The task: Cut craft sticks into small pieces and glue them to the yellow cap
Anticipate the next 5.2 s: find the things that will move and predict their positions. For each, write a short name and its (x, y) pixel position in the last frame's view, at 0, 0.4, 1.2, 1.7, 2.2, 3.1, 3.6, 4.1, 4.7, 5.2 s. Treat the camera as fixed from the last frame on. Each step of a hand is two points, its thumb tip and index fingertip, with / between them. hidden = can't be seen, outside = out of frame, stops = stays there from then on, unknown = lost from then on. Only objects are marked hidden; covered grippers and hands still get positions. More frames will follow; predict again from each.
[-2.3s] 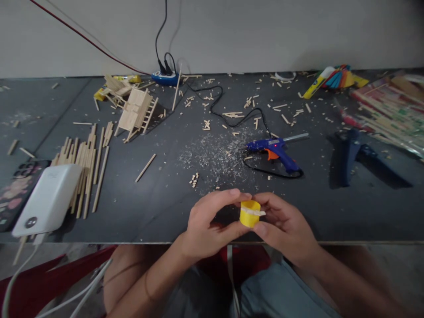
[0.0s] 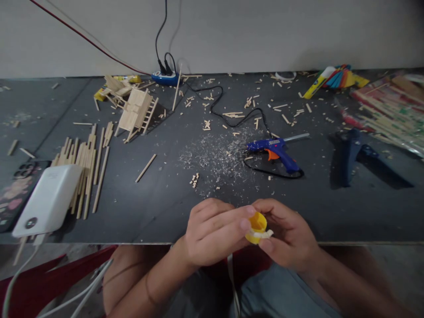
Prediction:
yellow cap with wooden trim: (256, 227) (255, 224) (264, 234) (259, 218) (259, 215) (258, 213) (258, 212) (249, 200) (235, 184) (230, 179)
blue hot glue gun: (273, 148) (273, 148) (273, 148) (273, 148) (273, 148) (273, 148) (273, 148) (273, 148) (273, 148) (292, 149)
left hand: (250, 235)/(254, 224) (250, 232)/(257, 216) (248, 238)/(253, 240) (265, 235)/(261, 217) (263, 230)/(263, 205) (265, 229)/(265, 205) (264, 229)/(264, 205) (251, 215)/(243, 185) (232, 187)/(231, 174) (229, 181)/(229, 172)
right hand: (255, 242)/(250, 218) (257, 241)/(251, 215) (259, 249)/(256, 224) (275, 225)/(276, 211) (267, 211)/(269, 207) (268, 207)/(269, 208) (267, 208)/(269, 207) (284, 186)/(283, 183) (279, 161)/(285, 155) (283, 172)/(284, 160)

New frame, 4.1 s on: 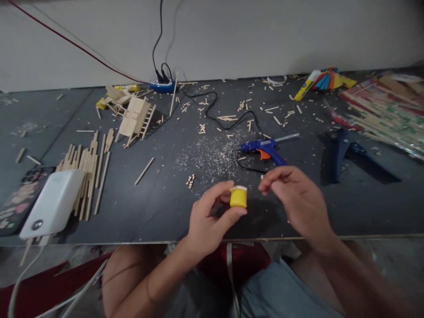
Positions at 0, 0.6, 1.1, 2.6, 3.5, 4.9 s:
yellow cap with wooden trim: (238, 197) (226, 182) (222, 178) (217, 177) (216, 177) (168, 152)
blue hot glue gun: (265, 148) (265, 148) (280, 149) (267, 179) (268, 179) (281, 150)
left hand: (240, 211)/(233, 183) (223, 186)/(223, 173) (220, 180)/(221, 172) (210, 175)/(219, 174) (210, 174)/(219, 175) (161, 151)/(171, 152)
right hand: (271, 183)/(269, 180) (270, 161)/(277, 155) (272, 170)/(273, 159) (249, 190)/(257, 201) (250, 190)/(260, 206) (241, 179)/(238, 177)

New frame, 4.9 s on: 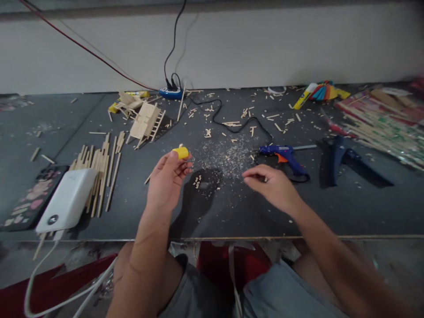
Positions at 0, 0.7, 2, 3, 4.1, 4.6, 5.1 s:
yellow cap with wooden trim: (181, 153) (193, 156) (226, 175) (239, 186) (242, 189) stops
left hand: (175, 152)/(182, 153) (191, 157)/(191, 155) (225, 179)/(223, 171) (242, 194)/(236, 181) (245, 198)/(238, 182) (244, 197)/(238, 182) (245, 200)/(238, 183)
right hand: (246, 179)/(243, 177) (194, 185)/(194, 185) (244, 186)/(242, 182) (250, 184)/(249, 181) (250, 186)/(250, 183) (251, 186)/(250, 181) (250, 187)/(247, 184)

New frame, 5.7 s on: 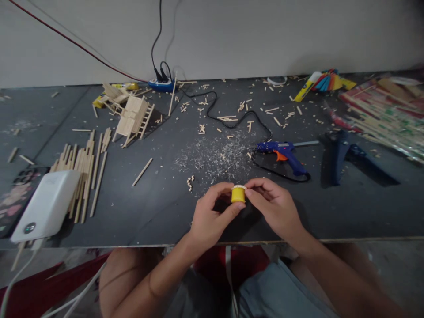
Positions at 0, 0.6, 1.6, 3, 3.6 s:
yellow cap with wooden trim: (238, 194) (239, 197) (239, 200) (258, 184) (256, 185)
left hand: (240, 206)/(233, 185) (241, 208)/(238, 185) (242, 209)/(245, 191) (218, 198)/(217, 175) (218, 198)/(214, 176)
right hand: (247, 190)/(244, 190) (247, 192)/(245, 190) (249, 193)/(247, 189) (256, 190)/(250, 190) (254, 191)/(248, 190)

